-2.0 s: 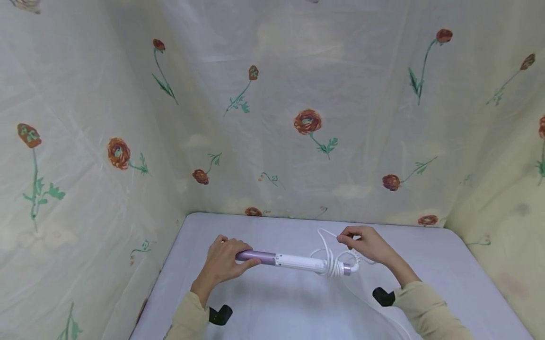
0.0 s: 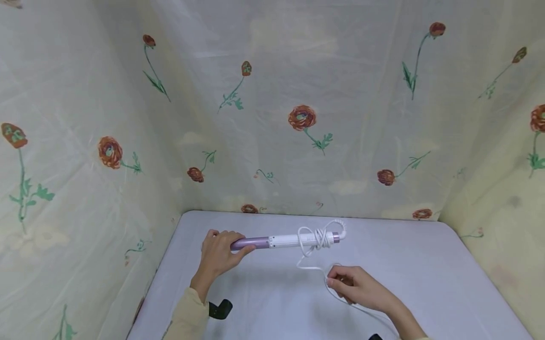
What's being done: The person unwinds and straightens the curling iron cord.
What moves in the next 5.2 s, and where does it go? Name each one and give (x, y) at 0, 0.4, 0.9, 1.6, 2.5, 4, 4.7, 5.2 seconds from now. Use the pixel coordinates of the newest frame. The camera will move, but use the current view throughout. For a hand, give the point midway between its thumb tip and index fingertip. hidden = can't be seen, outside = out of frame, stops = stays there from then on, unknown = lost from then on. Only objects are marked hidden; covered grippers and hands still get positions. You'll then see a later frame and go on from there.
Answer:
white and purple curling iron with cord: (285, 241) (286, 242) (286, 245) (287, 249) (289, 259) (288, 248) (285, 250) (284, 255)
right hand: (335, 277) (331, 285) (326, 283) (329, 260) (344, 230) (334, 245) (326, 250) (328, 238)

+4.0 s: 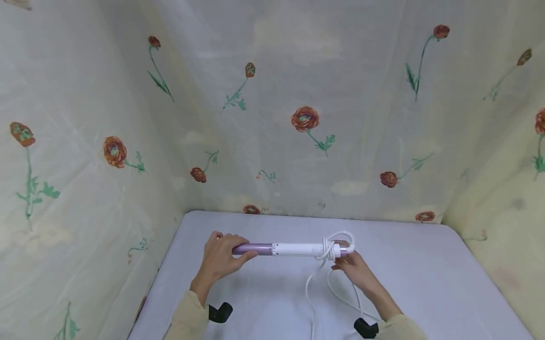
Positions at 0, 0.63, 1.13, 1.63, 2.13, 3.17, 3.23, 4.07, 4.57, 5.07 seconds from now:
white and purple curling iron with cord: (290, 249) (287, 250) (285, 256) (284, 256) (284, 252) (283, 242) (283, 242) (286, 253) (289, 257) (291, 263)
right hand: (336, 246) (328, 251) (330, 239) (338, 232) (342, 231) (326, 267) (325, 268) (326, 257) (328, 243) (329, 233)

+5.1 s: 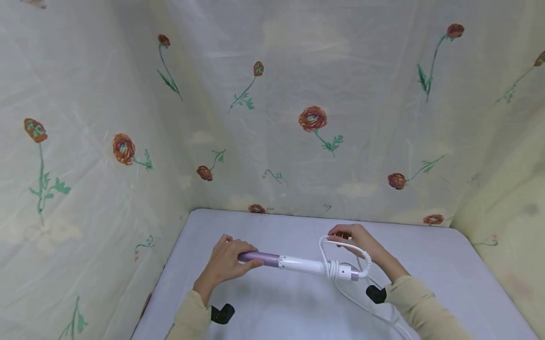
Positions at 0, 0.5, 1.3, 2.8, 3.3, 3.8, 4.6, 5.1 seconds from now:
white and purple curling iron with cord: (296, 263) (294, 258) (294, 250) (293, 250) (295, 258) (297, 262) (298, 261) (297, 253)
right hand: (335, 234) (341, 228) (340, 246) (327, 270) (334, 251) (345, 238) (353, 226) (350, 241)

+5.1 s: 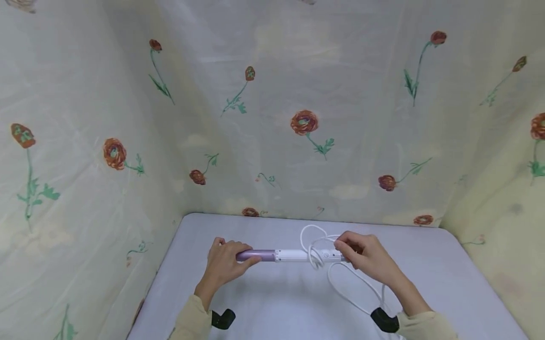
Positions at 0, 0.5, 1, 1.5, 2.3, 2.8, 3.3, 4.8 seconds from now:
white and purple curling iron with cord: (290, 255) (290, 251) (291, 247) (289, 244) (290, 251) (292, 267) (295, 272) (289, 248)
right hand: (342, 242) (330, 281) (326, 313) (326, 304) (327, 273) (337, 251) (335, 232) (325, 310)

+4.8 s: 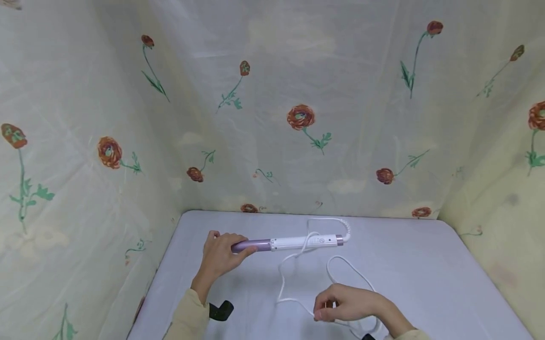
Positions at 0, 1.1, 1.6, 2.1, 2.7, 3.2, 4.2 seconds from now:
white and purple curling iron with cord: (288, 244) (287, 239) (288, 244) (290, 256) (292, 270) (288, 249) (282, 276)
left hand: (264, 240) (264, 236) (264, 240) (265, 246) (268, 256) (265, 245) (260, 267)
right hand: (324, 304) (312, 263) (305, 270) (320, 246) (328, 227) (332, 242) (344, 243)

